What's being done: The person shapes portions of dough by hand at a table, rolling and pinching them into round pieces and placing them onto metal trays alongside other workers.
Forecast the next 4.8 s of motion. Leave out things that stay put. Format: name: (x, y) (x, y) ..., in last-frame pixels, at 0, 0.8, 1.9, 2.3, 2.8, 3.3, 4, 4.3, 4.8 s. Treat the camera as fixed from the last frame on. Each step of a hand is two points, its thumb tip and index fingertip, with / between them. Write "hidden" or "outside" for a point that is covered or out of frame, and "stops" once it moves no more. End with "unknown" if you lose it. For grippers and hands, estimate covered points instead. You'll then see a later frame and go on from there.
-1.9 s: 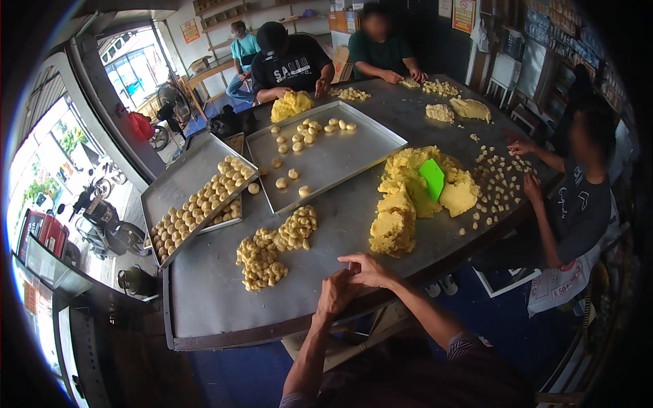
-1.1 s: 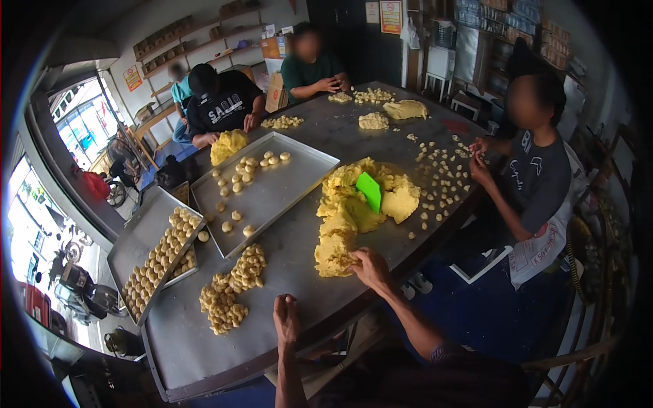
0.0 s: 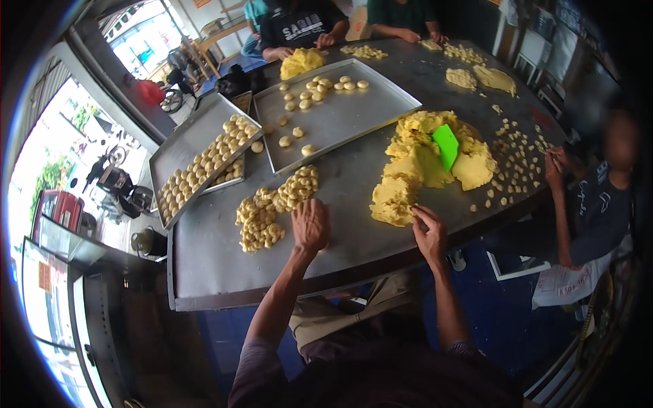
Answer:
round dough ball: (256, 147) (256, 147) (257, 146) (272, 129) stops
left hand: (325, 206)/(320, 208) (322, 177)/(306, 168) (261, 149)/(246, 154) (267, 148)/(257, 152) (315, 171)/(314, 152) (322, 190)/(315, 180) (299, 188)/(297, 181) (284, 185)/(281, 180) (329, 239)/(330, 232)
right hand: (417, 219)/(417, 209) (401, 228)/(413, 202) (403, 230)/(413, 208) (405, 228)/(415, 207) (404, 228)/(414, 207) (400, 228)/(411, 206) (419, 224)/(423, 214) (413, 229)/(416, 212) (412, 223)/(416, 211)

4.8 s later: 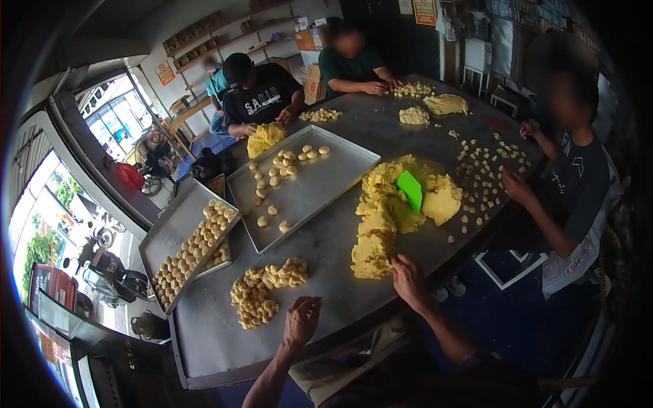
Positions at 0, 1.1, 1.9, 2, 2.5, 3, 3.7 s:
small yellow dough piece: hidden hidden (396, 275) (395, 271) (339, 293) hidden hidden
left hand: (318, 306)/(318, 299) (336, 292)/(328, 283) (324, 301)/(323, 300) (327, 294)/(325, 292) (333, 291)/(336, 286) (335, 299)/(331, 298) (330, 296)/(337, 303)
right hand: (393, 272)/(394, 260) (402, 271)/(401, 263) (405, 285)/(398, 271) (399, 281)/(393, 269) (344, 297)/(337, 284) (334, 306)/(330, 302) (367, 273)/(369, 235)

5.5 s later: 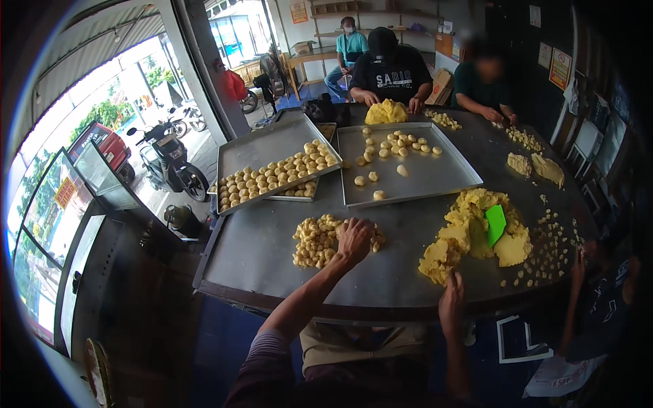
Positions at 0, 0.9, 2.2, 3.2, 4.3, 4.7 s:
left hand: (371, 235)/(372, 223) (348, 225)/(352, 227) (398, 261)/(393, 250) (377, 290)/(377, 278) (397, 288)/(393, 279) (402, 300)/(402, 291)
right hand: (448, 286)/(453, 272) (450, 287)/(456, 274) (466, 284)/(465, 276) (465, 297)/(466, 283) (391, 291)/(390, 280) (397, 297)/(401, 276)

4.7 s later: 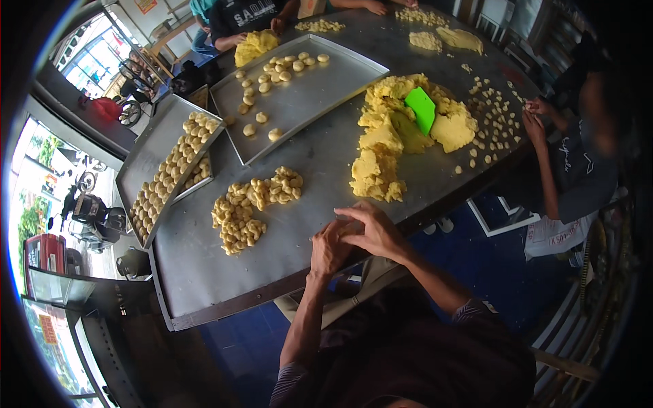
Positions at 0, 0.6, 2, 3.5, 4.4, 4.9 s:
left hand: (354, 235)/(348, 225) (320, 213)/(328, 213) (309, 187)/(304, 190) (333, 192)/(322, 180) (320, 229)/(314, 219) (336, 204)/(336, 200)
right hand: (346, 235)/(338, 212) (407, 185)/(407, 172) (403, 189)/(404, 172) (415, 191)/(411, 178) (421, 202)/(411, 186) (347, 213)/(344, 199)

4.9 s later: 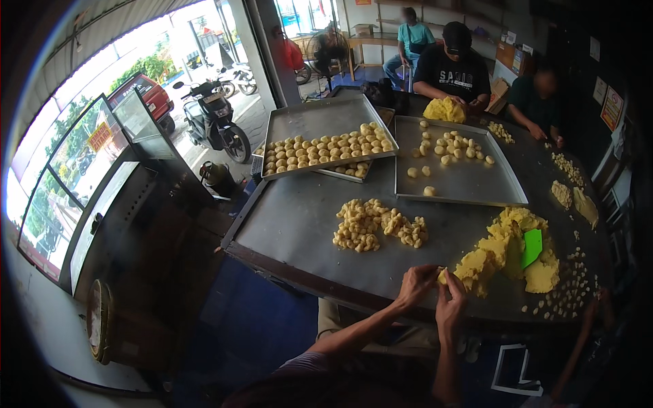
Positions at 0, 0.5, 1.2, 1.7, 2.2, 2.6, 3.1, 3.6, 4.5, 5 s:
small yellow dough piece: (443, 276) (426, 277) (426, 281) (416, 279) (405, 277) (397, 275) hidden hidden hidden hidden
small yellow dough piece: hidden hidden hidden hidden hidden hidden hidden (478, 301) (487, 287) hidden
left hand: (440, 272)/(440, 270) (424, 281)/(423, 273) (433, 286)/(428, 277) (435, 272)/(431, 280) (412, 282)/(416, 274) (404, 245)/(400, 246) (401, 264)/(409, 249) (423, 226)/(425, 221) (392, 237)/(402, 231) (412, 283)/(418, 275)
right hand: (442, 284)/(447, 272) (428, 281)/(426, 268) (436, 276)/(439, 267) (478, 281)/(487, 265) (480, 291)/(485, 284) (473, 290)/(480, 279) (466, 290)/(481, 278) (481, 304)/(484, 295) (482, 294)/(492, 278) (484, 297)/(492, 283)

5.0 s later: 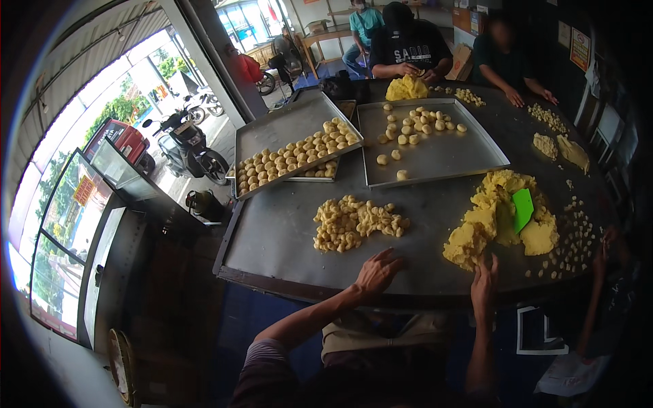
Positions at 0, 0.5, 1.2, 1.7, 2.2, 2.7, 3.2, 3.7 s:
small yellow dough piece: hidden hidden (494, 273) (459, 266) (425, 259) (415, 273) (410, 266) (404, 259)
left hand: (399, 271)/(404, 262) (415, 248)/(413, 231) (412, 271)/(409, 256) (428, 258)/(422, 247) (421, 261)/(421, 258) (419, 273)/(418, 265) (419, 269)/(415, 269) (407, 254)/(413, 260)
right hand: (480, 268)/(485, 252) (486, 271)/(487, 260) (496, 280)/(498, 264) (456, 274)/(462, 255) (430, 264)/(427, 254) (420, 269)/(419, 261) (424, 263)/(430, 246) (465, 261)/(477, 243)

